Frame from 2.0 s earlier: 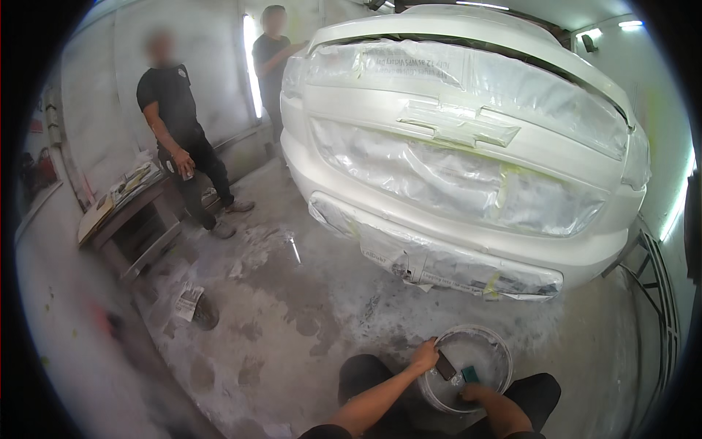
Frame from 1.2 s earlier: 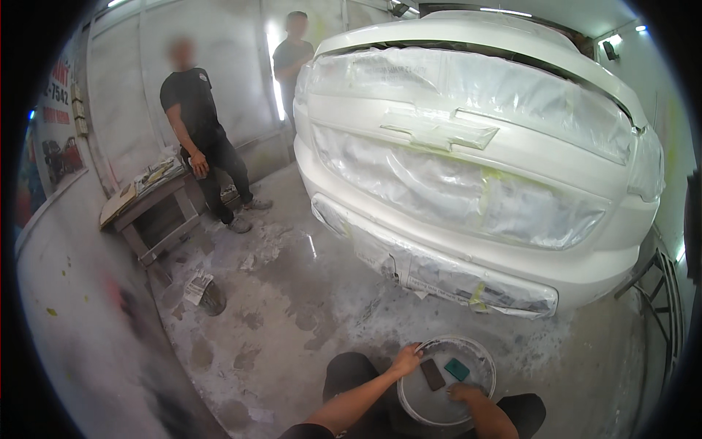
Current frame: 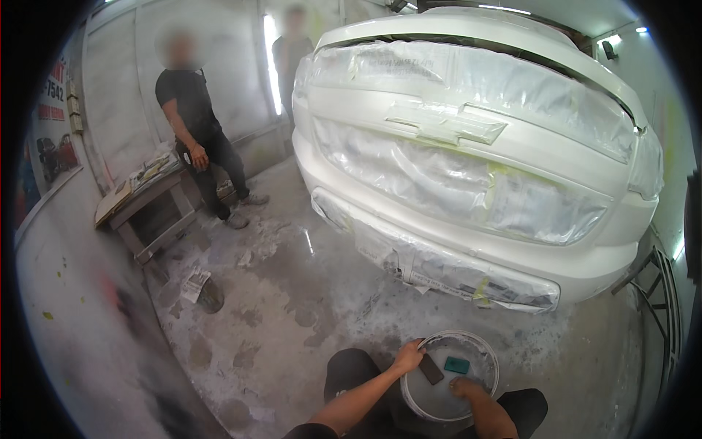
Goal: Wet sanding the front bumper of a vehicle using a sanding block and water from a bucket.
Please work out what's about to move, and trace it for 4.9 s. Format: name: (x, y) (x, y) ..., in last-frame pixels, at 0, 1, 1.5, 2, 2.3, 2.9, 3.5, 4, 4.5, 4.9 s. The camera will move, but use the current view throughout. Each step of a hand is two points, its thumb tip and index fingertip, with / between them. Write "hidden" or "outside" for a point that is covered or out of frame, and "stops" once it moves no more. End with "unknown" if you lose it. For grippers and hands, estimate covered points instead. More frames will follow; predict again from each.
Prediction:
left hand: (427, 349)/(427, 342) (424, 349)/(426, 342) (427, 346)/(428, 342) (423, 354)/(422, 348) (429, 358)/(426, 351) (418, 361)/(415, 352) (424, 364)/(419, 357) (436, 354)/(435, 347) (439, 351)/(441, 342) (445, 353)/(451, 342)
right hand: (454, 389)/(453, 388) (456, 386)/(456, 384) (463, 384)/(466, 385) (467, 383)/(467, 383) (473, 375)/(473, 376) (445, 387)/(442, 385) (449, 385)/(446, 383) (456, 385)/(453, 383) (462, 390)/(460, 390) (469, 392)/(468, 390)

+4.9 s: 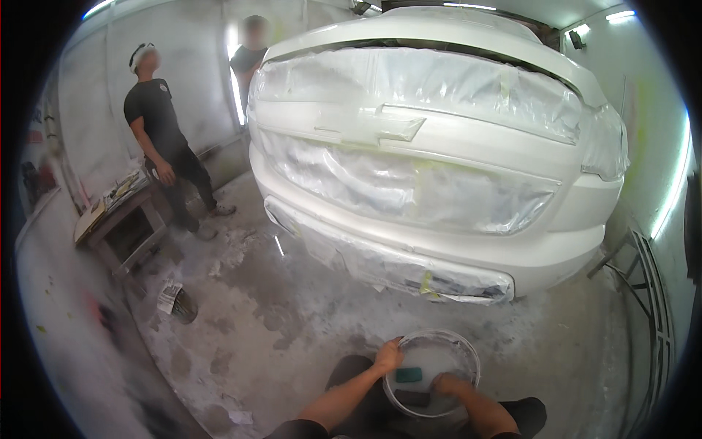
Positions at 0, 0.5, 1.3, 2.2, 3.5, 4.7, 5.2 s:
dark gray sandpaper sheet: hidden (424, 343) (409, 359) (559, 182) (578, 179) (562, 180) (591, 193)
left hand: (397, 349)/(402, 337) (405, 359)/(407, 344) (401, 363)/(402, 358) (402, 364)/(408, 349) stops
right hand: (433, 383)/(433, 381) (436, 353)/(433, 345) (414, 368)/(412, 359) (563, 190)/(565, 177) (575, 179)/(575, 166) (557, 185)/(560, 171) (570, 180)/(571, 167)

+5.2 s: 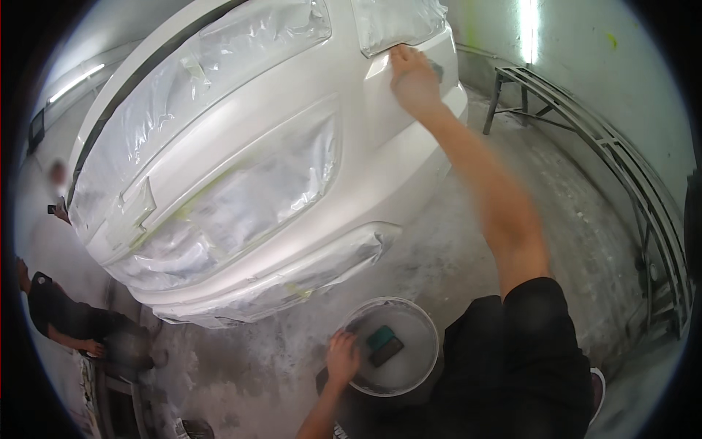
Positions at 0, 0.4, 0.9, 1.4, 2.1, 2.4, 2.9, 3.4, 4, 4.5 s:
dark gray sandpaper sheet: (424, 67) (383, 82) (410, 73) (379, 79) (385, 75) (396, 70) (435, 69) (366, 118) (398, 85) (373, 152)
right hand: (387, 73)/(380, 58) (383, 83)/(375, 66) (378, 83)/(374, 65) (378, 84)/(370, 66) (378, 81)/(375, 64) (386, 78)/(375, 58) (406, 86)/(411, 68) (363, 121)/(359, 91) (367, 107)/(374, 80) (353, 159)/(359, 131)

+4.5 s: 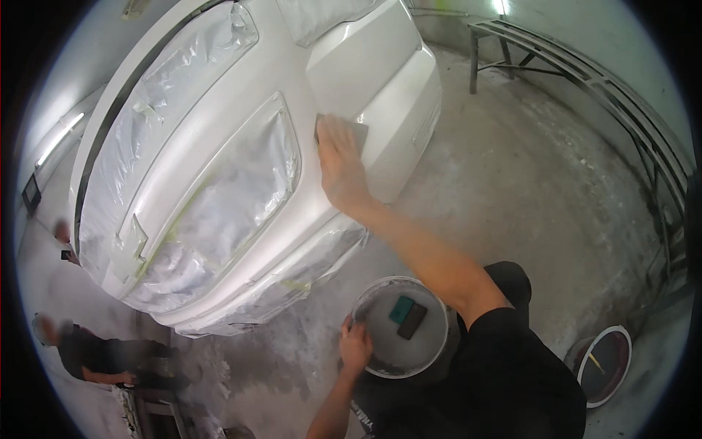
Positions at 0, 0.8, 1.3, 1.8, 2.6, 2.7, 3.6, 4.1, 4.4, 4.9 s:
dark gray sandpaper sheet: (343, 133) (373, 77) (388, 102) (368, 113) (366, 56) (346, 108) (373, 147) (398, 111) (400, 116) (405, 110)
right hand: (324, 144)/(324, 115) (358, 100)/(357, 71) (344, 127)/(355, 96) (350, 121)/(357, 91) (342, 94)/(340, 64) (328, 128)/(331, 98) (362, 159)/(358, 135) (382, 131)/(381, 109) (382, 132)/(379, 113) (378, 121)/(377, 109)

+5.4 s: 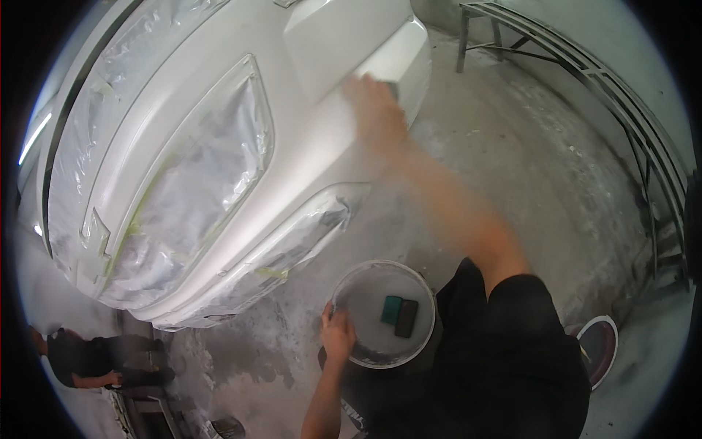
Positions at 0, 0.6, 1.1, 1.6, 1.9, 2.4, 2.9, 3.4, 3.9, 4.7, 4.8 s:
dark gray sandpaper sheet: (374, 92) (388, 97) (349, 135) (358, 121) (333, 115) (322, 127) (315, 101) (301, 56) (311, 83) (339, 141) (376, 101)
right hand: (370, 94)/(363, 77) (364, 121)/(360, 97) (347, 149)/(338, 121) (338, 151)/(330, 121) (311, 132)/(312, 106) (296, 129)/(301, 98) (284, 97)/(295, 71) (277, 81)/(279, 48) (287, 94)/(287, 61) (329, 152)/(321, 124) (355, 118)/(352, 94)

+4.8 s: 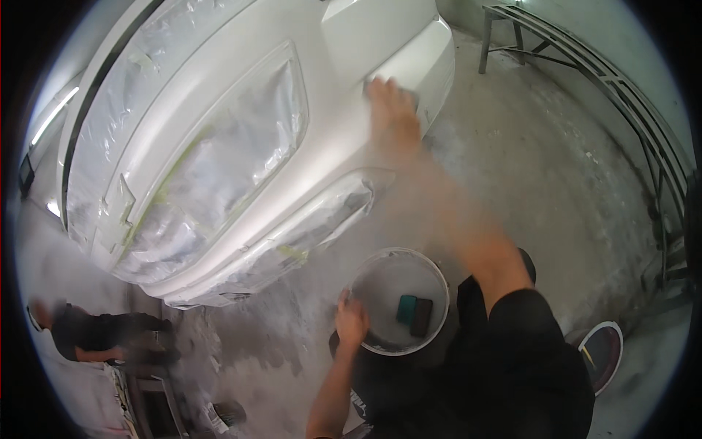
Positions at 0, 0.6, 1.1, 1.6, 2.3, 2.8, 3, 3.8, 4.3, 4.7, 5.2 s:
dark gray sandpaper sheet: (393, 97) (389, 107) (418, 71) (427, 76) (375, 115) (344, 126) (375, 60) (328, 53) (334, 89) (334, 78) (334, 28)
right hand: (373, 112)/(370, 89) (380, 114)/(377, 93) (388, 92)/(383, 68) (404, 95)/(400, 77) (353, 144)/(350, 118) (320, 137)/(325, 106) (347, 83)/(356, 52) (304, 81)/(308, 51) (311, 94)/(315, 68) (307, 84)/(316, 51) (297, 40)/(313, 15)

